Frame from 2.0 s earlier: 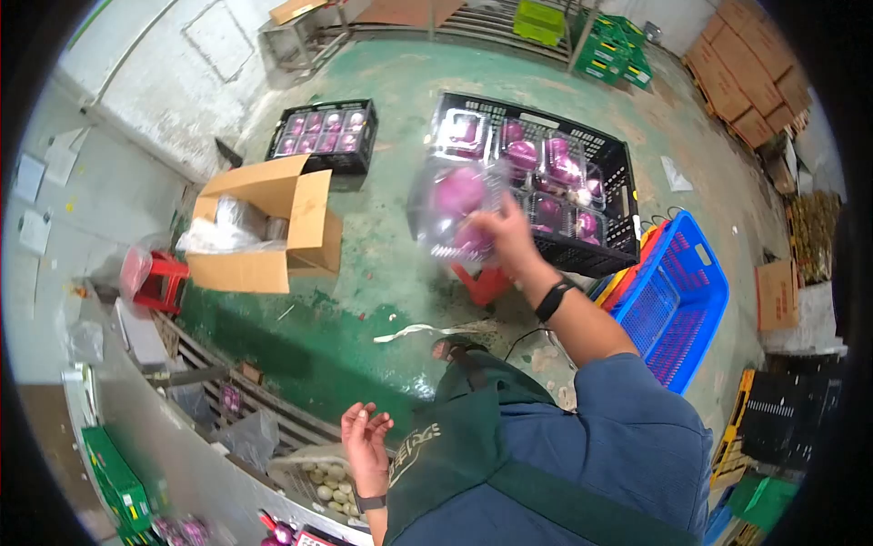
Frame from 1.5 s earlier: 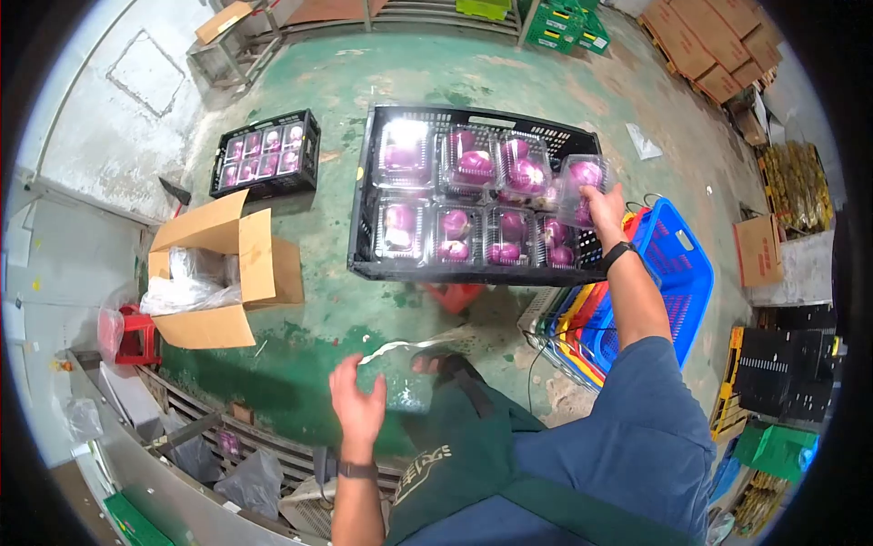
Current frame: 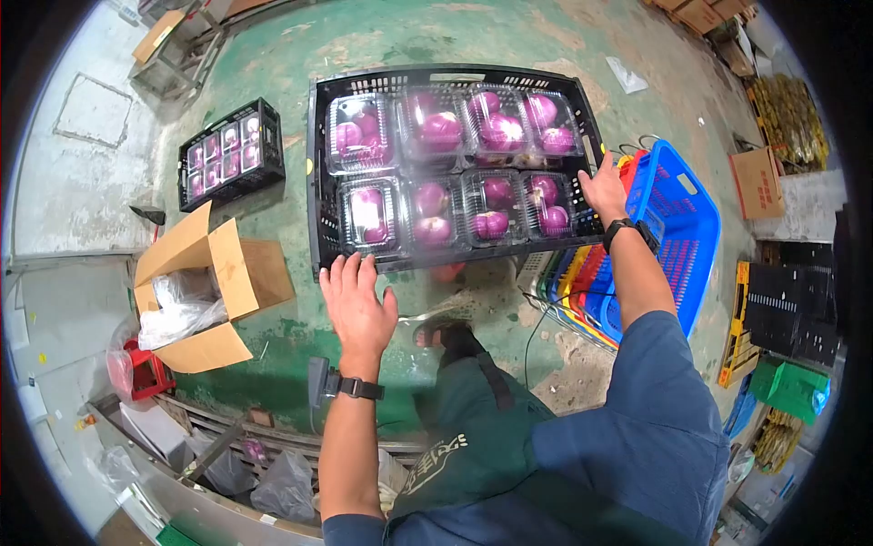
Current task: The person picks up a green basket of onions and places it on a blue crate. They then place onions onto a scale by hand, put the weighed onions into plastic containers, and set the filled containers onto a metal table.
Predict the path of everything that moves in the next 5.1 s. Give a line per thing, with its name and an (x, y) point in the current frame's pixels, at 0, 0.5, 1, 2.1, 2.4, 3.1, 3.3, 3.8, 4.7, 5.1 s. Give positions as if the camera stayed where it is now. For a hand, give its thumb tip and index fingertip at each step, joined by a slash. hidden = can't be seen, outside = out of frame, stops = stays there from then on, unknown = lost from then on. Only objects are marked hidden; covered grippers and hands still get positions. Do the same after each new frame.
empty light green basket: hidden hidden outside outside outside (666, 535) (724, 474) (771, 362) (734, 326) (711, 379)
left hand: (385, 291)/(370, 257) (367, 366)/(342, 354) (434, 502)/(435, 499) outside/(604, 543) outside (672, 511)/(675, 506) (706, 458)/(712, 442) (682, 404)/(689, 388) (679, 362)/(665, 353) (672, 400)/(668, 404)
right hand: (584, 172)/(611, 153) (457, 286)/(449, 258) (362, 438)/(351, 433) outside outside outside (681, 534)/(687, 529) (760, 425)/(773, 410) (708, 369)/(710, 357) (670, 434)/(669, 427)

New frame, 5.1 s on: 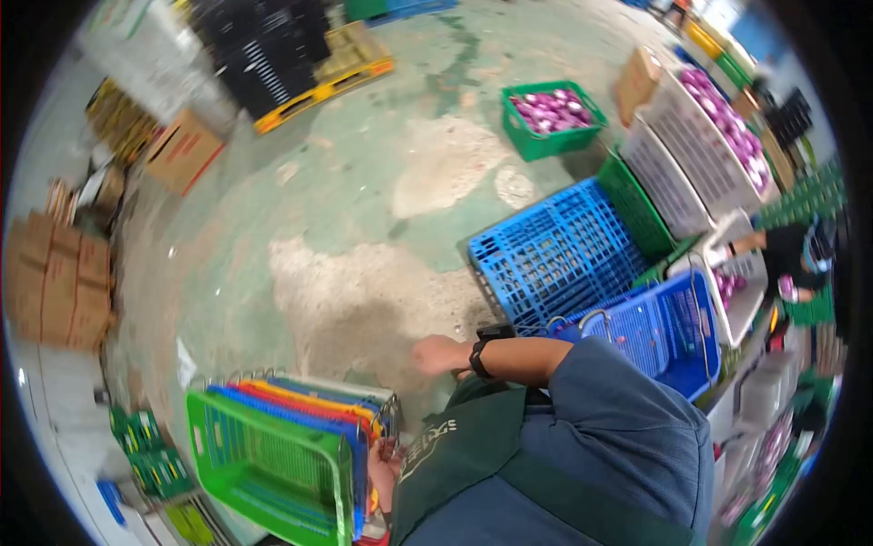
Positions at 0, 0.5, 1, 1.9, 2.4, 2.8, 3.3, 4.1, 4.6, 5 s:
dark blue basket with wire handles: (648, 341) (648, 341) (648, 341) (648, 356) (636, 371) (610, 375) stops
green basket of red onions: (552, 117) (552, 117) (552, 117) (552, 117) (552, 117) (552, 117) (552, 117) (552, 117) (553, 120) (534, 138)
left hand: (373, 442)/(381, 441) (434, 317)/(437, 324) (445, 244)/(446, 252) (423, 166)/(418, 169) (439, 128)/(436, 136) (490, 82)/(487, 87) (481, 75)/(477, 76) (486, 75)/(489, 75) (478, 85)/(481, 83) (519, 97)/(523, 94)
right hand: (426, 364)/(419, 361) (527, 324)/(522, 315) (536, 307)/(535, 304) (578, 309)/(591, 320) (575, 306)/(589, 326) (563, 151)/(568, 160) (523, 113)/(522, 119) (522, 118)/(519, 119) (531, 126)/(528, 126) (506, 153)/(502, 155)

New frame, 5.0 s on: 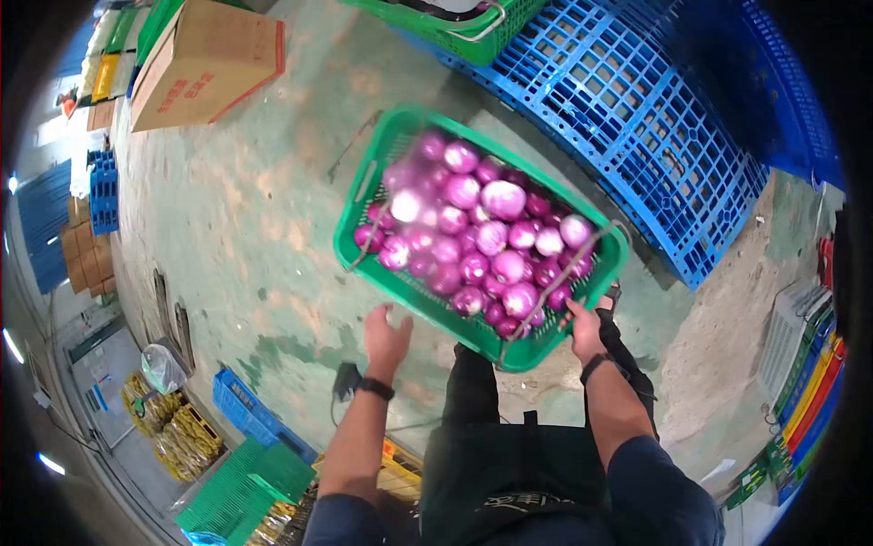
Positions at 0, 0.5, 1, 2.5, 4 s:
green basket of red onions: (480, 238) (489, 247) (493, 248) (507, 376) hidden
left hand: (408, 320)/(389, 308) (382, 225)/(374, 232) (402, 182)/(389, 173) (297, 424)/(296, 416) unknown
right hand: (569, 298)/(571, 301) (577, 331)/(576, 334) (578, 328)/(576, 332) (682, 383)/(683, 371) unknown

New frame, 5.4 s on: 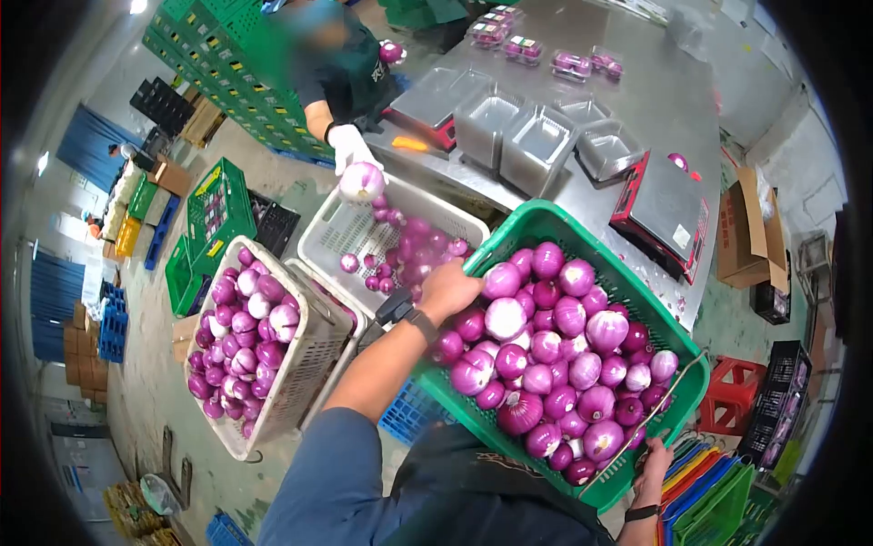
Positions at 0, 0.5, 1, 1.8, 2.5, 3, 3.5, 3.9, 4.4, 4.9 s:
green basket of red onions: (559, 355) (563, 361) (566, 364) (557, 365) (558, 364) (561, 361) (541, 354) (527, 349) (529, 362) (546, 363)
left hand: (479, 283)/(467, 275) (480, 280)/(466, 265) (436, 356)/(415, 318) (420, 354)/(409, 319) (419, 354)/(409, 321) (423, 352)/(414, 320) (504, 435)/(469, 415) (502, 438)/(476, 420) (511, 444)/(484, 427) (533, 451)/(509, 450)
right hand: (653, 440)/(657, 440) (634, 442)/(670, 425) (657, 492)/(678, 476) (609, 489)/(630, 482) (608, 493)/(630, 482) (602, 493)/(627, 483) (634, 497)/(638, 483) (695, 472)/(697, 466) (716, 391)/(715, 385) (737, 261)/(735, 254)

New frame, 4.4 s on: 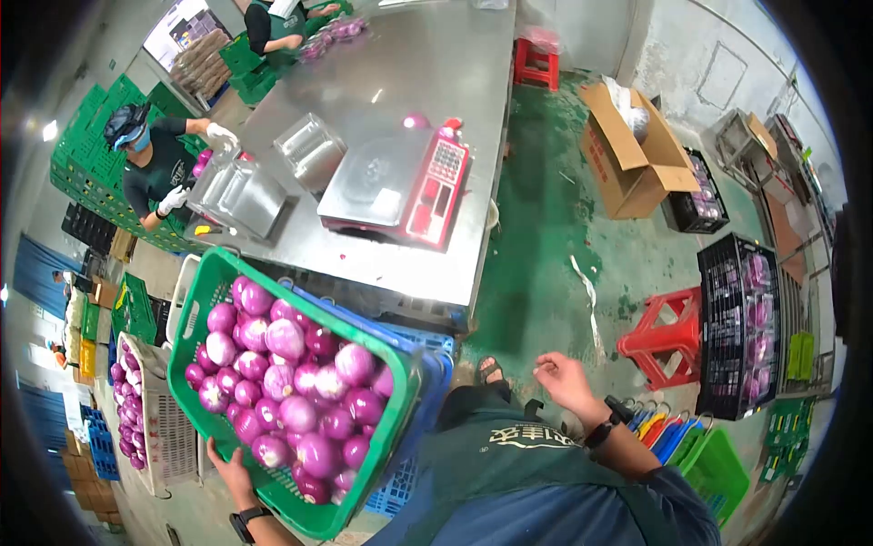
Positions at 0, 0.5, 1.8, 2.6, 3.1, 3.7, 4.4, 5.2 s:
clear plastic clamshell container: hidden hidden (309, 161) (336, 127) (336, 127) (336, 127) (336, 127) (350, 133)
pale purple onion: hidden hidden hidden (233, 374) (323, 136) (345, 124) (354, 157) (347, 158)
dark red onion: (416, 123) (416, 123) (416, 123) (416, 123) (405, 126) (374, 106) (363, 152) (362, 147)
left hand: (237, 452)/(211, 435) (243, 457)/(214, 451) (330, 402)/(322, 416) (234, 413)/(237, 413) (330, 198)/(309, 215) (339, 158)/(339, 163) (382, 182)/(350, 178) (384, 212)/(380, 219)
right hand: (537, 373)/(539, 363) (481, 186)/(479, 180) (317, 157)/(322, 149) (421, 123)/(412, 112) (419, 132)/(395, 119) (380, 97)/(363, 112) (383, 167)/(352, 151) (417, 140)/(375, 140)

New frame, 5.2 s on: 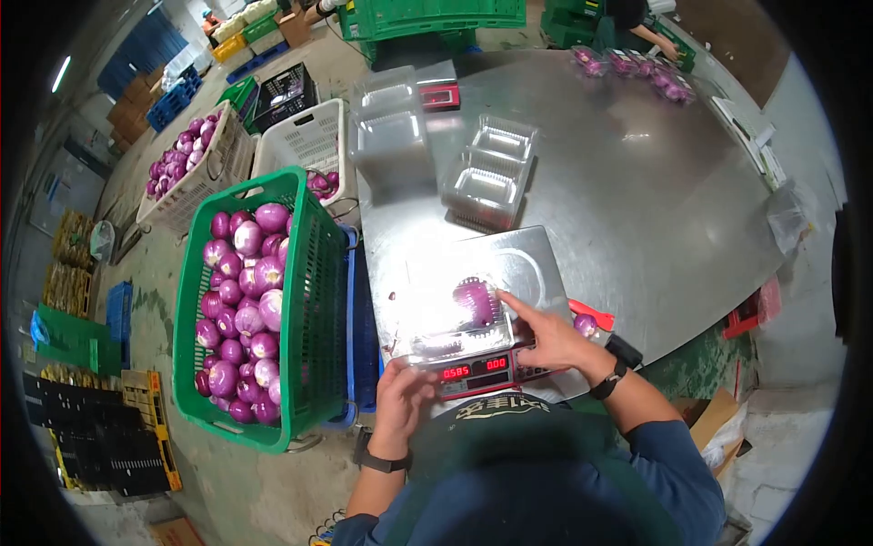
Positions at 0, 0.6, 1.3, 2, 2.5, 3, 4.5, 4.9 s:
clear plastic clamshell container: (453, 311) (479, 303) (548, 301) (605, 276) (690, 190) stops
pale purple onion: (431, 314) (463, 308) (540, 302) (608, 274) (693, 177) hidden hidden hidden
dark red onion: (473, 302) (496, 293) (576, 289) (636, 264) (702, 194) hidden hidden hidden
clear plastic clamshell container: (491, 168) (491, 168) (491, 168) (491, 168) (491, 168) (489, 170) (311, 366) (311, 366)
left hand: (414, 365)/(411, 359) (436, 347)/(428, 335) (499, 334)/(493, 316) (508, 314)/(499, 305) (286, 381)/(276, 376) (270, 414)/(271, 421) (271, 378)/(284, 353) (265, 377)/(279, 365)
right hand: (522, 355)/(502, 299) (524, 327)/(525, 311) (585, 311)/(585, 292) (635, 276)/(617, 283) (645, 204)/(650, 199) (474, 203)/(483, 205) (296, 428)/(258, 361) (300, 425)/(260, 375)

